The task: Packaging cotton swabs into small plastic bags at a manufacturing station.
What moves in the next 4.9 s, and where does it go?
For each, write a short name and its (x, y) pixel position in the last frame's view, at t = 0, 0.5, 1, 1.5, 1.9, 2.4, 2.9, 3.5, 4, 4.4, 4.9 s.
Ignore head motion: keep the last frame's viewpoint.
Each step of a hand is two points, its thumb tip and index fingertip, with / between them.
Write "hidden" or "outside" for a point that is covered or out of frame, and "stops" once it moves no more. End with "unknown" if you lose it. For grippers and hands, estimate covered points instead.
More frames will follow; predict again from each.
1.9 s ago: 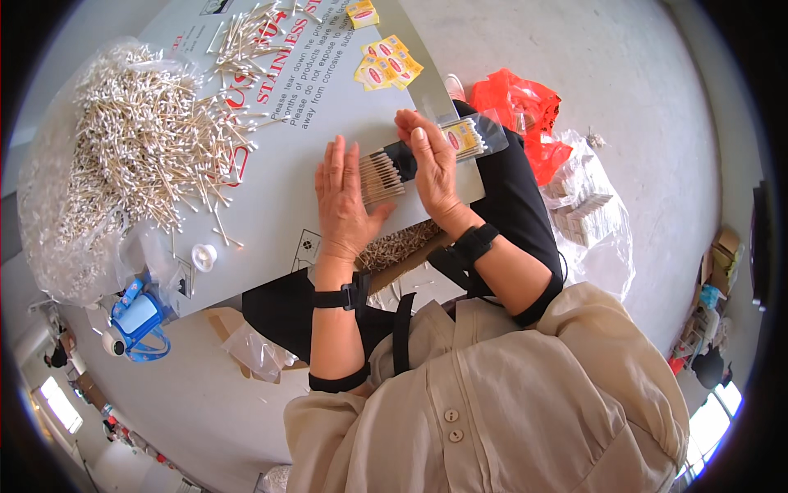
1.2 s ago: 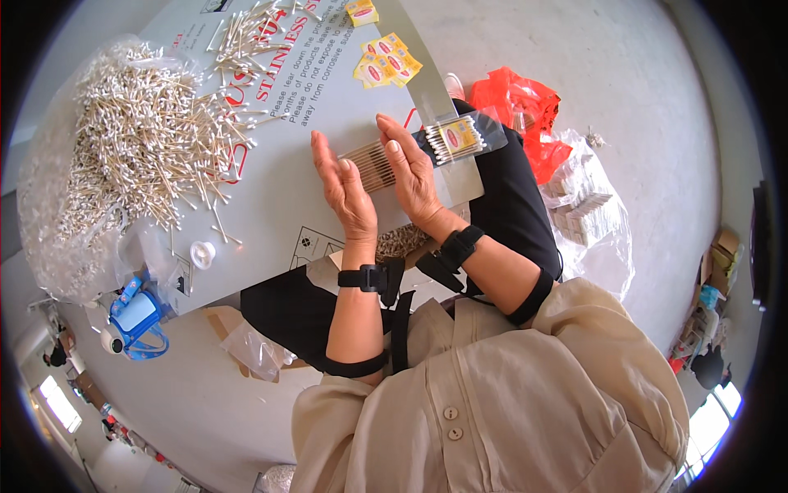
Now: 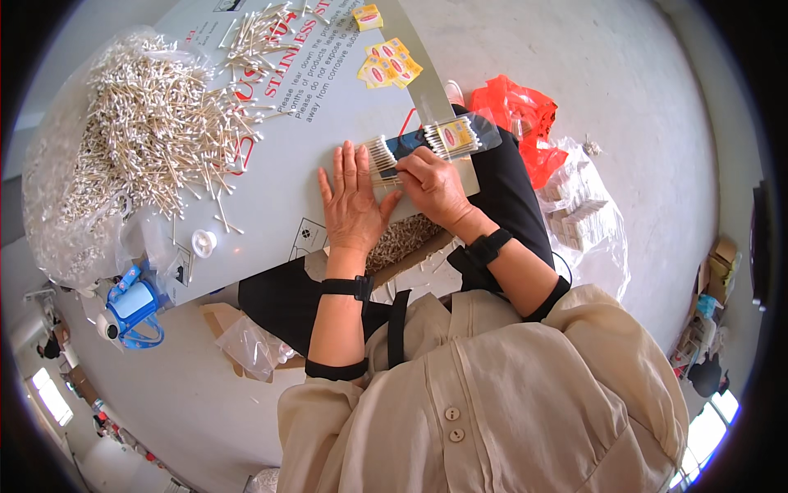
row of wooden cotton swabs: (374, 163) (375, 162) (377, 164) hidden hidden hidden hidden (377, 167) (377, 164) (385, 160) (423, 145)
single wooden cotton swab: hidden hidden hidden hidden hidden (381, 144) (379, 143) (358, 122) stops
right hand: (403, 175)/(401, 170) (401, 171)/(398, 165) (395, 162)/(393, 157) (394, 165)/(392, 162) (390, 155)/(388, 152) (388, 145)/(387, 142) (381, 145)/(385, 145) (400, 188)/(383, 159) (402, 176)/(386, 141) (435, 162)/(444, 114) unknown

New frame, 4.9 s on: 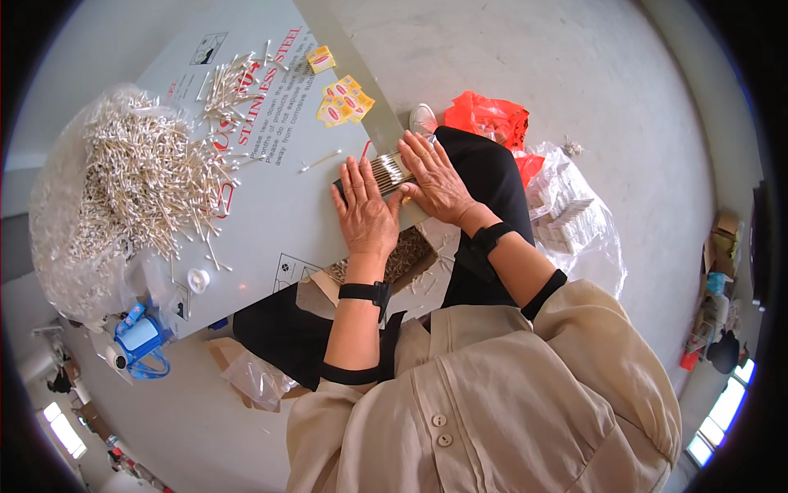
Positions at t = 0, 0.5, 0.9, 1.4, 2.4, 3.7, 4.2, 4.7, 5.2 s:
single wooden cotton swab: (320, 160) (320, 160) (320, 160) (320, 160) (320, 160) (320, 160) (320, 160) (320, 160) (306, 203)
left hand: (401, 189)/(360, 161) (402, 188)/(370, 157) (354, 178)/(354, 164) (360, 169)/(360, 164) (361, 175)/(328, 152) (373, 168)/(346, 148) (374, 175)/(344, 156) (243, 248)/(236, 244) (238, 255)/(232, 258)

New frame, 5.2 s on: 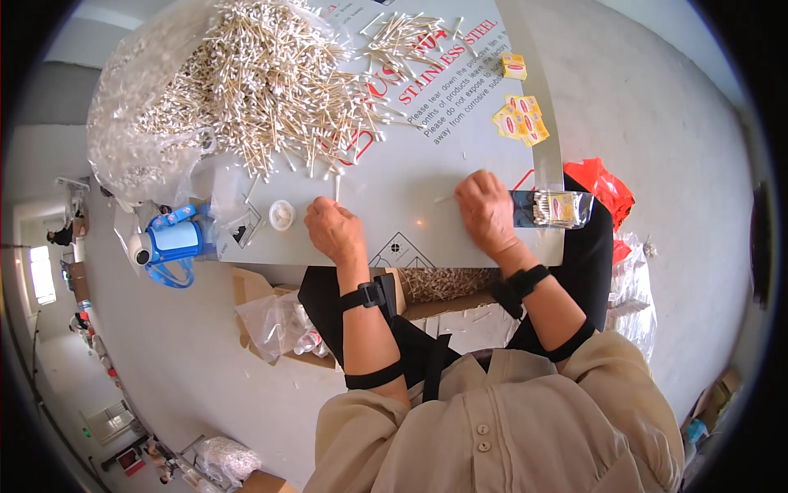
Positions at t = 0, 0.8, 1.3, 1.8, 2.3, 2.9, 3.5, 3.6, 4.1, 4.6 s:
single wooden cotton swab: (453, 196) (441, 215) (443, 222) (442, 221) (445, 222) hidden hidden hidden hidden hidden
small bunch of wooden cotton swabs: hidden hidden hidden hidden (439, 185) (447, 206) stops
left hand: (337, 207)/(330, 206) (375, 167)/(374, 155) (391, 192)/(374, 185) (415, 206)/(411, 201) (423, 180)/(425, 173) (426, 182)/(430, 174) (417, 192)/(402, 170) (421, 190)/(407, 168) (414, 202)/(403, 180) (417, 208)/(418, 198)
right hand: (466, 197)/(466, 194) (449, 220)/(452, 215) (454, 224)/(455, 220) (453, 220)/(456, 215) (463, 218)/(463, 210) (477, 211)/(474, 185) (480, 189)/(476, 155) (478, 188)/(472, 155) (471, 185)/(461, 170) (458, 189)/(459, 181)

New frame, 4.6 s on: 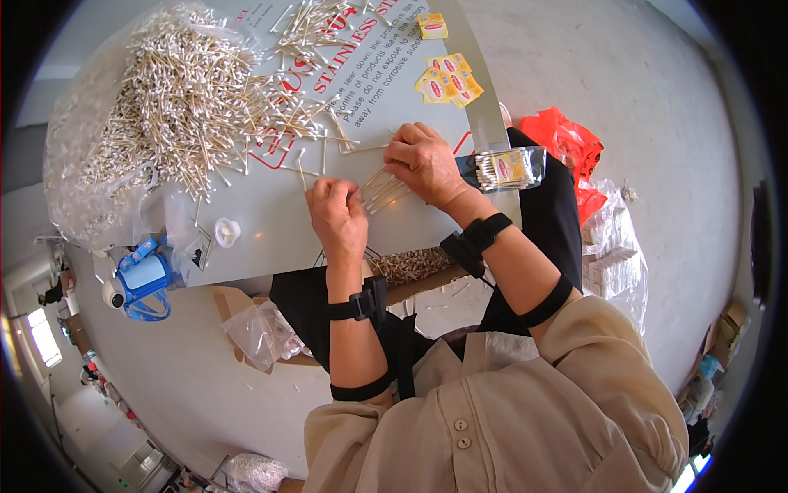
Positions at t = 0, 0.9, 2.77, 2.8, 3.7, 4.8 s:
small bunch of wooden cotton swabs: (385, 190) (393, 197) (404, 197) (404, 197) (398, 195) (409, 187)
left hand: (354, 197)/(351, 186) (373, 197)/(359, 174) (386, 190)/(387, 187) (386, 191)/(387, 188) (374, 178)/(374, 173) (362, 158)/(361, 145)
right hand: (391, 168)/(390, 160) (400, 165)/(398, 156) (416, 215)/(419, 208) (417, 214)/(420, 207) (419, 212)/(422, 206) (437, 167)/(426, 146)

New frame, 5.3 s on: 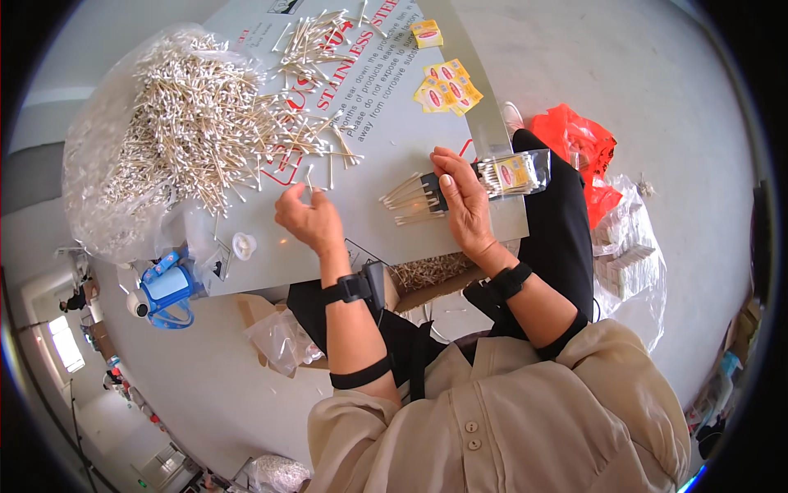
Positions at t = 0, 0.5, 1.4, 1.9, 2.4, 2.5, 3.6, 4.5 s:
left hand: (318, 191)/(304, 186) (351, 224)/(345, 227) (355, 163)/(350, 165) (358, 174)/(354, 169) (337, 171)/(336, 169) (344, 171)/(338, 170) (361, 189)/(355, 184) (392, 179)/(380, 154)

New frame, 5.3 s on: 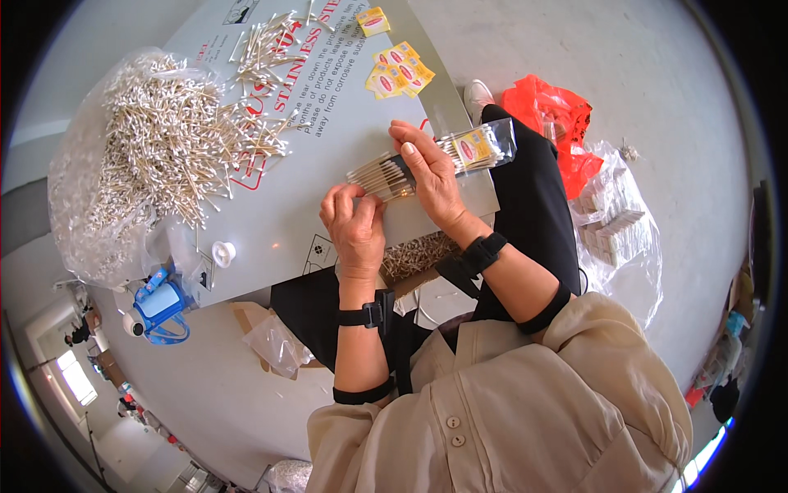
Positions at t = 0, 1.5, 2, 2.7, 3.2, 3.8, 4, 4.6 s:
left hand: (376, 207)/(377, 201) (411, 197)/(366, 163) (344, 164)/(333, 139) (282, 162)/(273, 155) (347, 159)/(348, 153) (333, 160)/(336, 137) (340, 158)/(342, 135) (405, 203)/(361, 160)
right hand: (405, 145)/(393, 130) (412, 148)/(396, 132) (398, 144)/(383, 127) (410, 143)/(394, 129) (411, 139)/(394, 126) (401, 142)/(386, 127) (398, 147)/(387, 129) (423, 145)/(410, 130)

